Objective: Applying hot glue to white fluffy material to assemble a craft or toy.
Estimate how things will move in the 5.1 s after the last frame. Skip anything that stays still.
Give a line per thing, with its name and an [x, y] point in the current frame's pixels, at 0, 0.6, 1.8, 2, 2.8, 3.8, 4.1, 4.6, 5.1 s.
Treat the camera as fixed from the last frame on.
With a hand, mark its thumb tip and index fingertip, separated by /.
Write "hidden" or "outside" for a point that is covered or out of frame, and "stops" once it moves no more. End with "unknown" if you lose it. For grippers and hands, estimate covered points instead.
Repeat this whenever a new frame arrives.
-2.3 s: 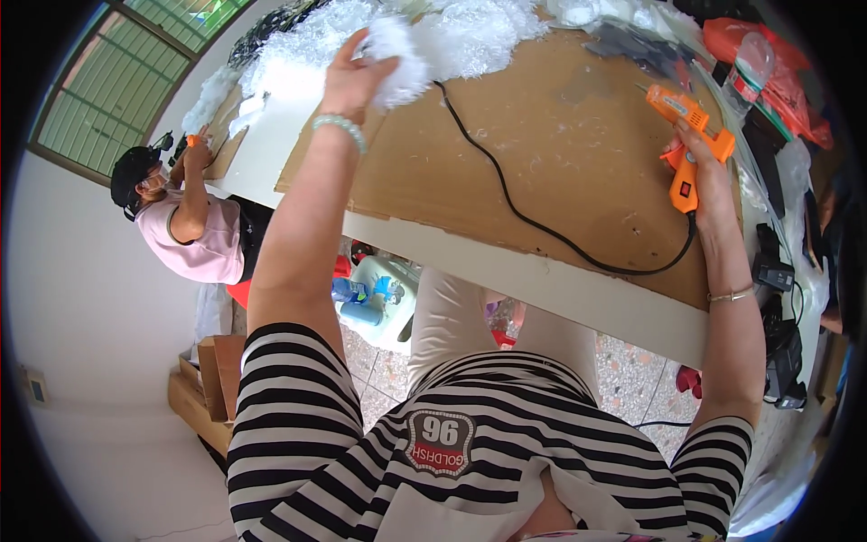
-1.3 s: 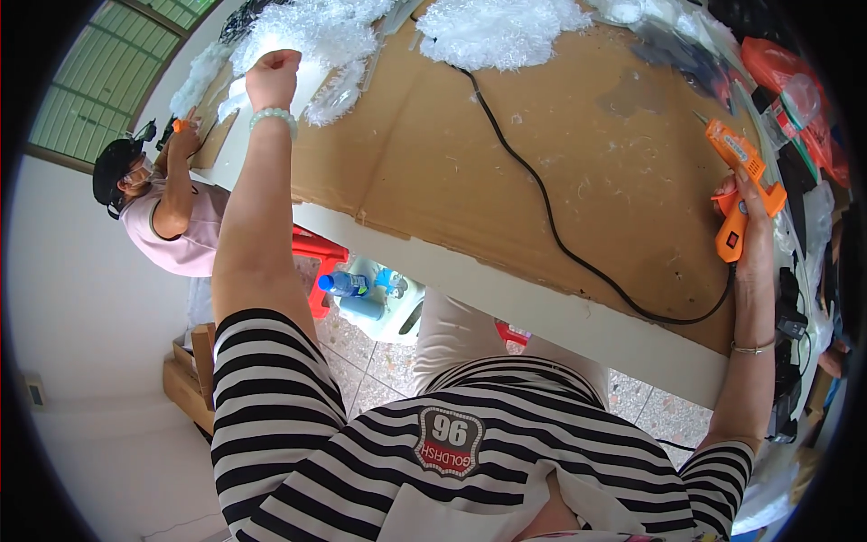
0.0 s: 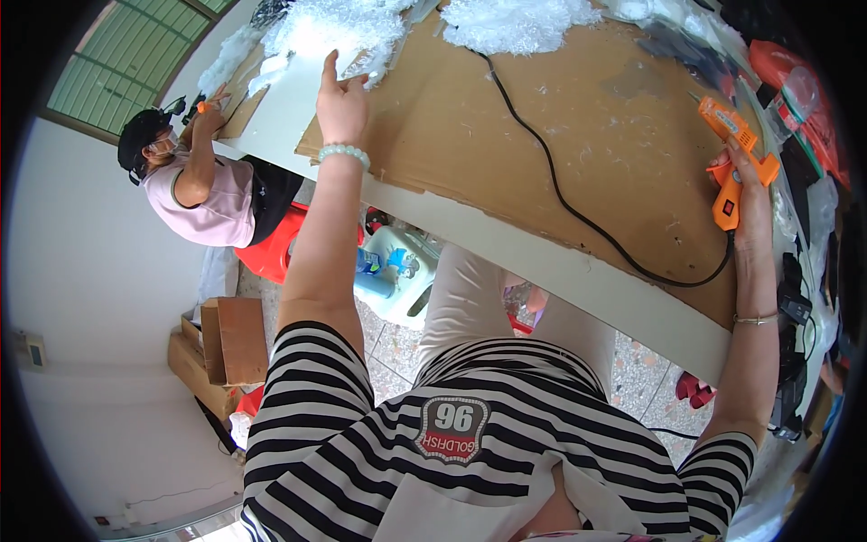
white fluffy fabric piece with ribbed back: hidden [507, 16] [507, 16] [507, 16] [564, 55] [608, 136] [605, 127] [613, 127] [626, 130]
left hand: [358, 80]/[346, 55] [391, 32]/[383, 23] outside outside [579, 2]/[583, 1] [574, 107]/[576, 92] [582, 74]/[575, 53] [586, 135]/[597, 124] [615, 121]/[622, 107]
right hand: [734, 143]/[722, 144] [730, 142]/[716, 138] [717, 133]/[700, 126] [717, 134]/[701, 126] [718, 132]/[702, 128] [726, 131]/[712, 121] [733, 133]/[720, 126] [721, 128]/[710, 120] [722, 130]/[711, 116]

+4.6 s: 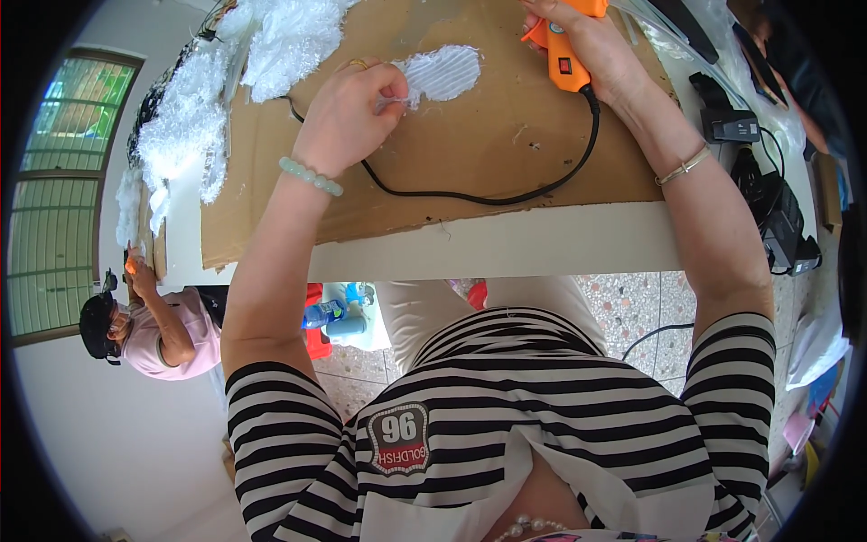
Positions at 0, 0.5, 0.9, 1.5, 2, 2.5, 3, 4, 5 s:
orange hot glue gun: [565, 24] [566, 21] [560, 23] [565, 20] [527, 37] [561, 17] [551, 17] [565, 10] [531, 35]
white fluffy fabric piece with ribbed back: [423, 77] [427, 74] [460, 79] [431, 87] stops
left hand: [397, 106]/[401, 88] [402, 78]/[403, 59] [449, 87]/[454, 81] [370, 122]/[365, 96] [370, 135]/[381, 118] [362, 75]/[356, 60] [392, 28]/[380, 31] [190, 37]/outside unknown
right hand: outside outside [531, 1]/outside outside [506, 23]/[487, 35] outside/[521, 15] outside/[515, 6] outside [507, 25]/[497, 29]

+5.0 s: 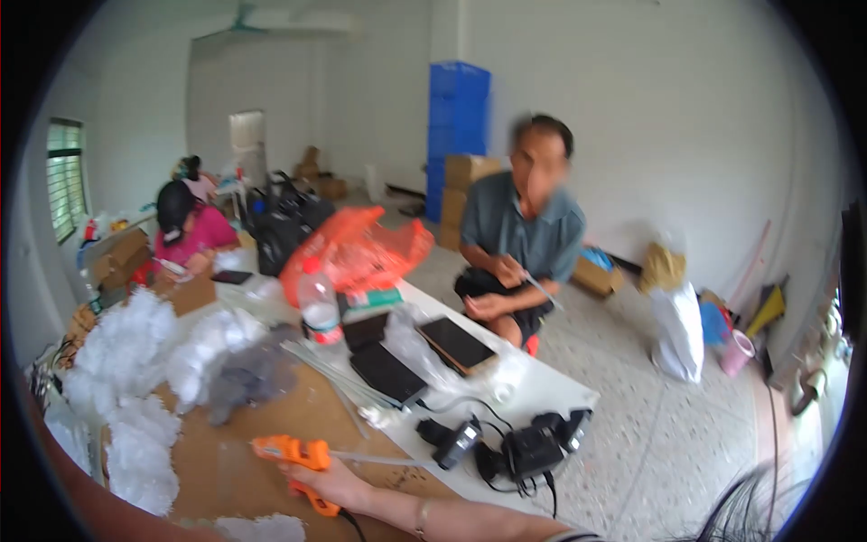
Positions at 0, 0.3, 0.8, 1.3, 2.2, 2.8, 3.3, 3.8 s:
orange hot glue gun: [303, 465] [287, 461] [289, 449] [338, 478] [379, 515] stops
left hand: [69, 390]/[46, 335] [275, 405]/[270, 364] unknown
right hand: [285, 467]/[281, 465] [270, 462]/[268, 463] [273, 459]/[269, 446] [316, 489]/[314, 474] [358, 536]/[357, 530] [360, 541]/[350, 524] stops

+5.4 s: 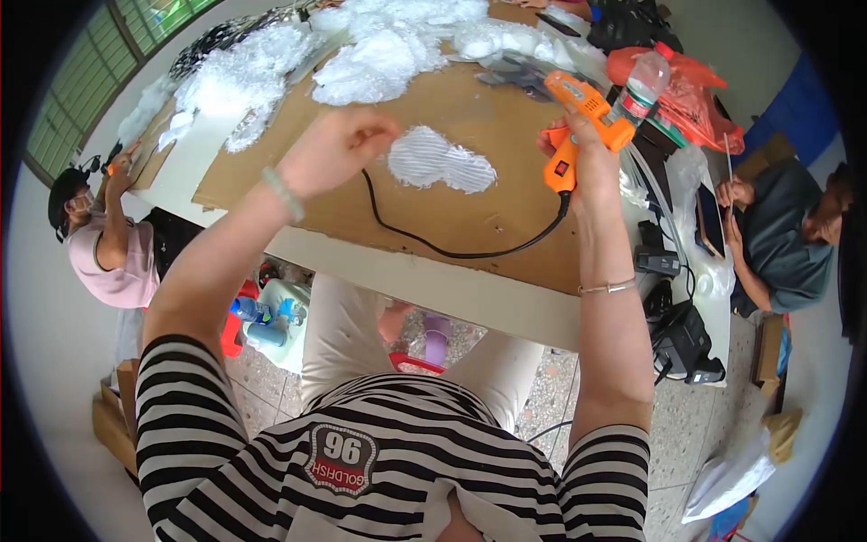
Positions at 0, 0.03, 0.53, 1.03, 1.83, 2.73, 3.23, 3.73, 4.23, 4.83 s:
orange hot glue gun: [580, 122] [577, 121] [549, 140] [546, 142] [542, 139] [541, 140] [547, 144] stops
clear plastic cutout: [461, 107] [461, 107] [461, 107] [478, 104] [476, 105] [464, 102] [463, 61] [421, 117] [430, 138] [433, 145]
left hand: [380, 142]/[391, 133] [390, 134]/[399, 126] [458, 122]/[447, 101] [457, 124]/[456, 91] [466, 119]/[461, 89] [459, 101]/[459, 68] [436, 48]/[445, 45] [406, 126]/[405, 121] [399, 136]/[416, 132] [402, 147]/[422, 133]
right hand: [568, 108]/[559, 108] [566, 109]/[558, 109] [537, 129]/[535, 128] [532, 131]/[529, 129] [528, 128]/[527, 127] [525, 130]/[524, 127] [532, 134]/[528, 130] stops

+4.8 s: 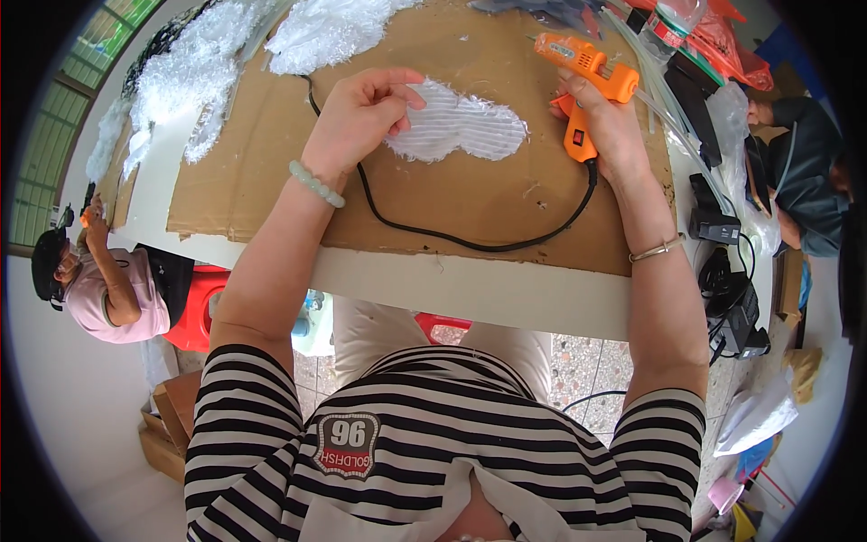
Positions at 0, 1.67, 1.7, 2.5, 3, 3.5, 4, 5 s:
orange hot glue gun: [587, 84] [535, 99] [535, 98] [542, 94] [562, 88] [552, 94] [553, 91] [526, 99]
left hand: [397, 106]/[420, 84] [401, 101]/[415, 70] [402, 101]/[415, 69] [397, 97]/[409, 66] [395, 93]/[409, 68] [390, 90]/[396, 59] [388, 89]/[395, 59] [380, 77]/[386, 57]
right hand: [566, 71]/[560, 68] [524, 93]/[509, 98] [524, 93]/[508, 99] [528, 88]/[517, 90] [551, 81]/[540, 79] [543, 87]/[530, 84] [541, 89]/[528, 86] [518, 98]/[504, 97]

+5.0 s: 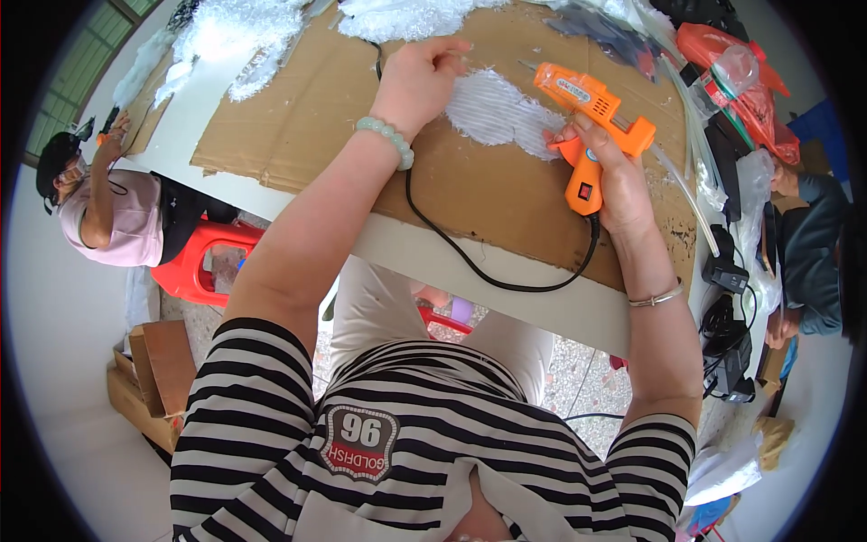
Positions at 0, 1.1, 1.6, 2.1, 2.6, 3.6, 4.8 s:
orange hot glue gun: [589, 122] [591, 125] [598, 123] [628, 113] [638, 112] [635, 125] [609, 130]
clear plastic cutout: [500, 103] [503, 114] [508, 117] [518, 119] stops
left hand: [453, 66]/[463, 50] [440, 130]/[450, 126] [454, 134]/[473, 125] [478, 131]/[482, 124] [530, 175]/[531, 144] [534, 187]/[553, 151] [512, 121]/[538, 113]
right hand: [584, 119]/[568, 115] [581, 116]/[566, 117] [591, 117]/[575, 116] [623, 104]/[608, 106] [635, 103]/[620, 109] [640, 126]/[619, 132] [609, 129]/[585, 133]

